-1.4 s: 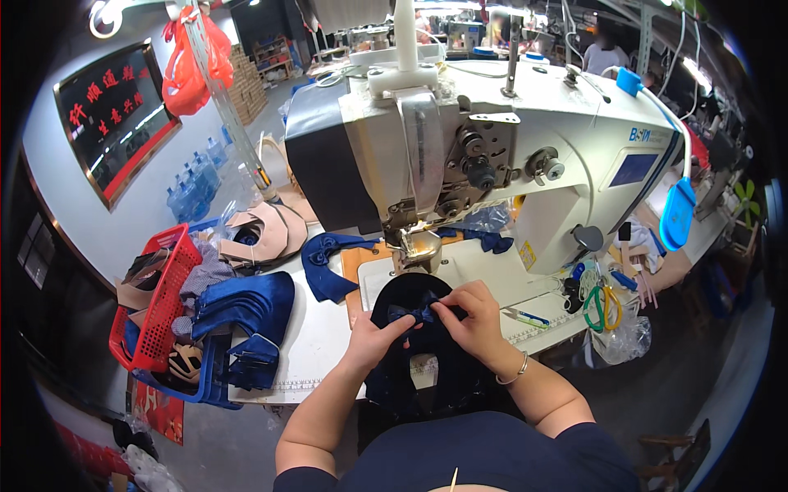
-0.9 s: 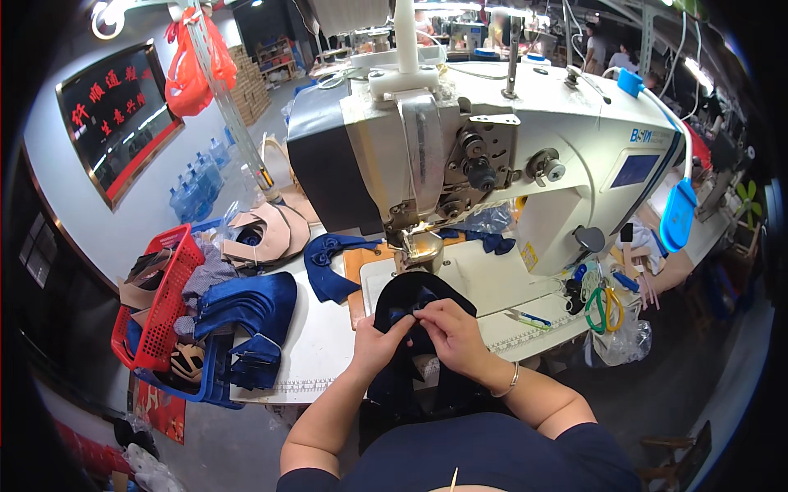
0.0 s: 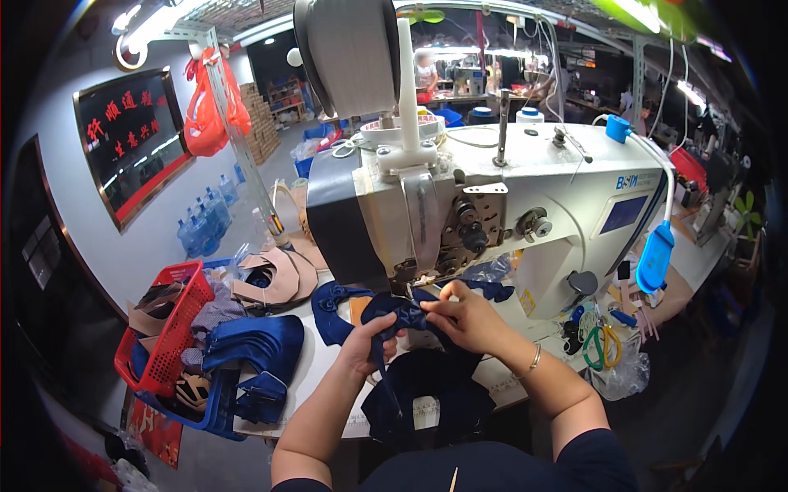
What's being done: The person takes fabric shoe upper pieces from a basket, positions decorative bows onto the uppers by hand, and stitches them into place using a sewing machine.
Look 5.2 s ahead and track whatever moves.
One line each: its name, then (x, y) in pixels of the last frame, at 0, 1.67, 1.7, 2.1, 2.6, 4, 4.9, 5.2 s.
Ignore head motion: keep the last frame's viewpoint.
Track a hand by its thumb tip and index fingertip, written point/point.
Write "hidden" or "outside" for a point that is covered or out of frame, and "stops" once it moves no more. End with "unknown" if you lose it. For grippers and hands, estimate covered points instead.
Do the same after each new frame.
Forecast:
navy shoe upper with bow: (404, 314) (389, 343) (388, 350) (412, 382) (401, 390) (391, 387) (309, 288) (327, 299)
small thread snips: hidden (518, 359) (519, 358) (437, 388) (428, 385) (413, 409) (525, 354) (511, 344)
left hand: (392, 310)/(399, 319) (379, 357)/(377, 347) (374, 369)/(371, 360) (399, 418)/(410, 397) (403, 423)/(401, 413) (402, 425)/(401, 415) (291, 304)/(293, 305) (358, 334)/(341, 314)
right hand: (433, 320)/(426, 306) (525, 367)/(525, 360) (526, 364)/(525, 357) (450, 392)/(446, 379) (434, 389)/(436, 385) (422, 409)/(424, 403) (526, 359)/(531, 352) (516, 346)/(518, 338)

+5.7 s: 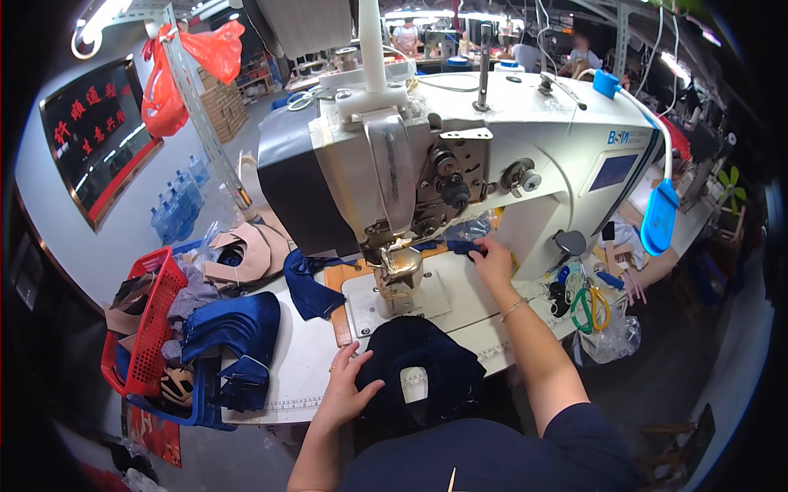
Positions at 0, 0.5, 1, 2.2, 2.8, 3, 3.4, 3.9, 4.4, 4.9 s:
navy U-shaped shoe upper: (412, 342) (412, 342) (412, 342) (410, 320) (409, 325) (408, 326) (407, 328) (414, 330) (418, 328) (414, 317)
navy satin bow: (465, 248) (427, 331) (421, 344) (421, 342) (412, 352) (413, 352) (412, 351) (416, 352) (420, 350) (417, 340)
small thread snips: (508, 313) (524, 321) stops
left hand: (385, 384)/(375, 352) (416, 335)/(416, 332) (405, 350)/(392, 337) (392, 339)/(408, 342) (385, 330)/(409, 345) (395, 344)/(409, 344) (403, 355)/(408, 347) (408, 356)/(412, 350) (412, 354)/(417, 350) (402, 343)/(392, 337)
right hand: (471, 256)/(479, 241) (441, 334)/(440, 324) (439, 338)/(435, 333) (439, 335)/(442, 338) (430, 347)/(440, 346) (430, 346)/(439, 345) (428, 349)/(437, 346) (429, 356)/(421, 337) (433, 353)/(426, 343) (430, 344)/(429, 336)

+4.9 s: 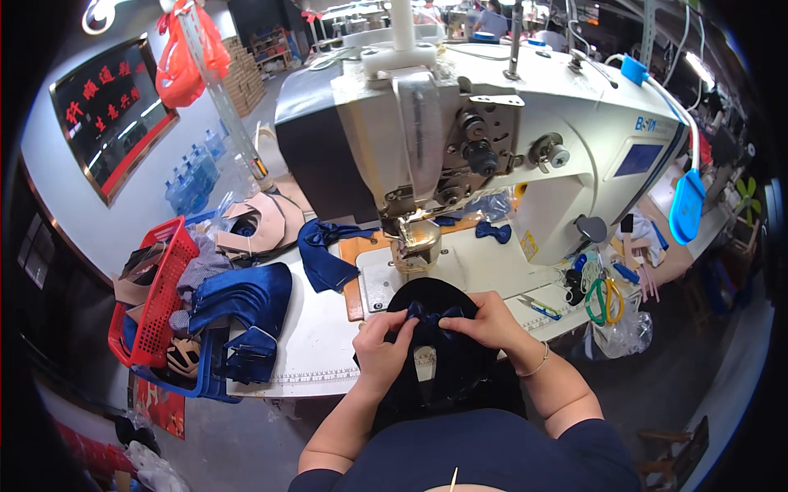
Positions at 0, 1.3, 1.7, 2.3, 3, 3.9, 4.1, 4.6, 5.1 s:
navy U-shaped shoe upper: (431, 294) (431, 302) (427, 236) (417, 232) (420, 236) (425, 294) (418, 289) stops
navy satin bow: (432, 319) (432, 323) (419, 249) (413, 232) (418, 240) (428, 319) (422, 312) (420, 306) (419, 305)
left hand: (415, 322)/(406, 314) (436, 334)/(433, 316) (406, 257)/(405, 245) (398, 239)/(403, 228) (400, 251)/(406, 239) (421, 319)/(422, 311) (419, 315)/(421, 308) stops
right hand: (444, 324)/(443, 316) (443, 331)/(441, 322) (436, 247)/(431, 241) (429, 226)/(423, 213) (434, 240)/(431, 227) (441, 323)/(433, 302) (442, 310)/(449, 294) (447, 301)/(454, 298) (430, 315)/(434, 312)

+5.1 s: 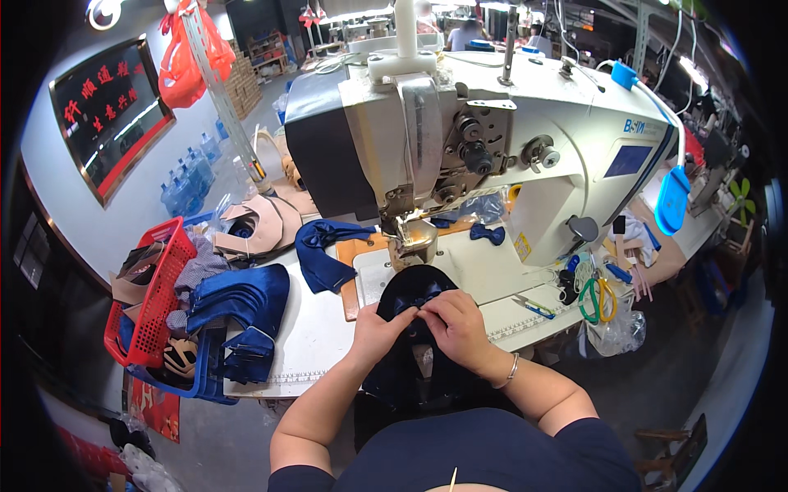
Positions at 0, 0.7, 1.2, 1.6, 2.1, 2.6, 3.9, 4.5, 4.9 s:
navy U-shaped shoe upper: (415, 282) (394, 253) (392, 239) (392, 241) (405, 237) (383, 329) (409, 358) (282, 231) (323, 212)
navy satin bow: (416, 303) (408, 274) (403, 242) (402, 243) (396, 237) hidden hidden (292, 240) (331, 208)
small thread snips: (534, 307) (534, 307) hidden hidden hidden (517, 307) (391, 358) (498, 302) (505, 312)
left hand: (415, 309)/(412, 303) (391, 272)/(395, 272) (383, 236)/(388, 239) (383, 237)/(385, 240) (381, 237)/(385, 238) (375, 342)/(371, 327) (391, 383)/(390, 371) (271, 264)/(268, 263) (310, 224)/(314, 223)
right hand: (427, 312)/(430, 309) (439, 281)/(428, 265) (421, 241)/(414, 228) (421, 238)/(414, 225) (474, 254)/(473, 236) (530, 317)/(528, 309) (410, 367)/(417, 360) (502, 305)/(509, 299) (509, 313)/(516, 307)

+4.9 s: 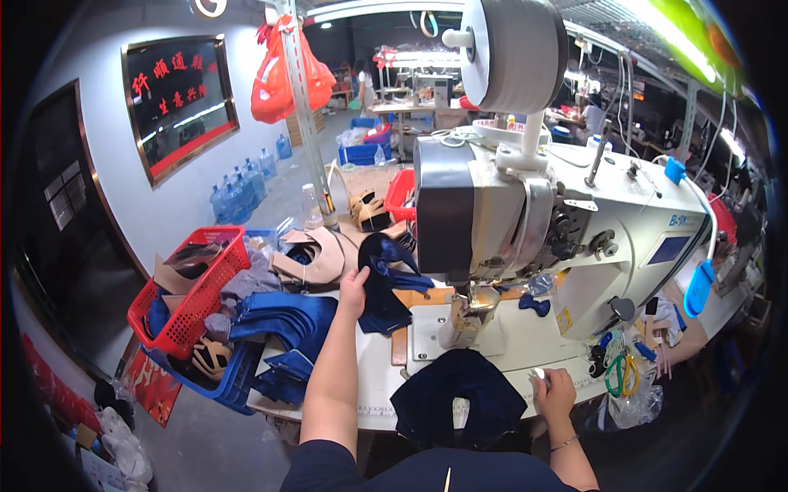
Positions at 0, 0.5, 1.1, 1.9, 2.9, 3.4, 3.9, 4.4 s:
navy U-shaped shoe upper: (380, 258) (391, 288) (392, 275) (381, 288) (385, 296) stops
navy satin bow: (389, 256) (406, 273) (397, 255) hidden (388, 281) stops
navy satin bow: (534, 304) (534, 304) (534, 304) (534, 304) (534, 304) (534, 304) (528, 299) (491, 382)
small thread snips: (540, 376) (537, 374) (536, 373) (538, 370) (537, 373) (545, 361) (554, 362) (567, 364)
left hand: (366, 267)/(369, 266) (397, 279)/(394, 276) (384, 268)/(382, 270) (396, 281)/(386, 261) (285, 430)/(288, 225) (431, 372)/(433, 348) (420, 425)/(426, 418) (468, 382)/(471, 376)
right hand: (539, 379)/(546, 374) (538, 379)/(544, 373) (537, 378)/(545, 372) (538, 376)/(546, 370) (538, 377)/(545, 371) (543, 362)/(549, 353) (541, 314)/(538, 310) (512, 390)/(513, 375)

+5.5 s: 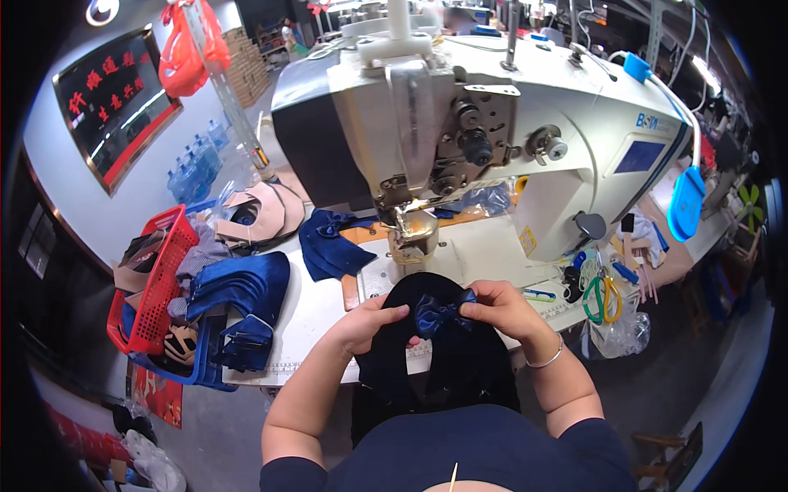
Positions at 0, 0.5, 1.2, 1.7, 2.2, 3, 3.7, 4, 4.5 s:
navy satin bow: (445, 312) (443, 297) (421, 322) (415, 324) (421, 321) (413, 318) (404, 320) (406, 324) (409, 310)
left hand: (407, 310)/(417, 300) (401, 313)/(416, 315) (394, 304)/(416, 316) (406, 323)/(414, 319) (411, 325)/(414, 322) (400, 318)/(394, 316) (400, 319)/(392, 316) (414, 331)/(407, 331) (410, 319)/(408, 305)
right hand: (463, 309)/(460, 308) (463, 297)/(459, 298) (438, 322)/(446, 320) (434, 324)/(444, 321) (436, 322)/(435, 305) (434, 322)/(440, 312) (429, 324)/(434, 313) (429, 322)/(434, 310) (426, 316)/(424, 302)

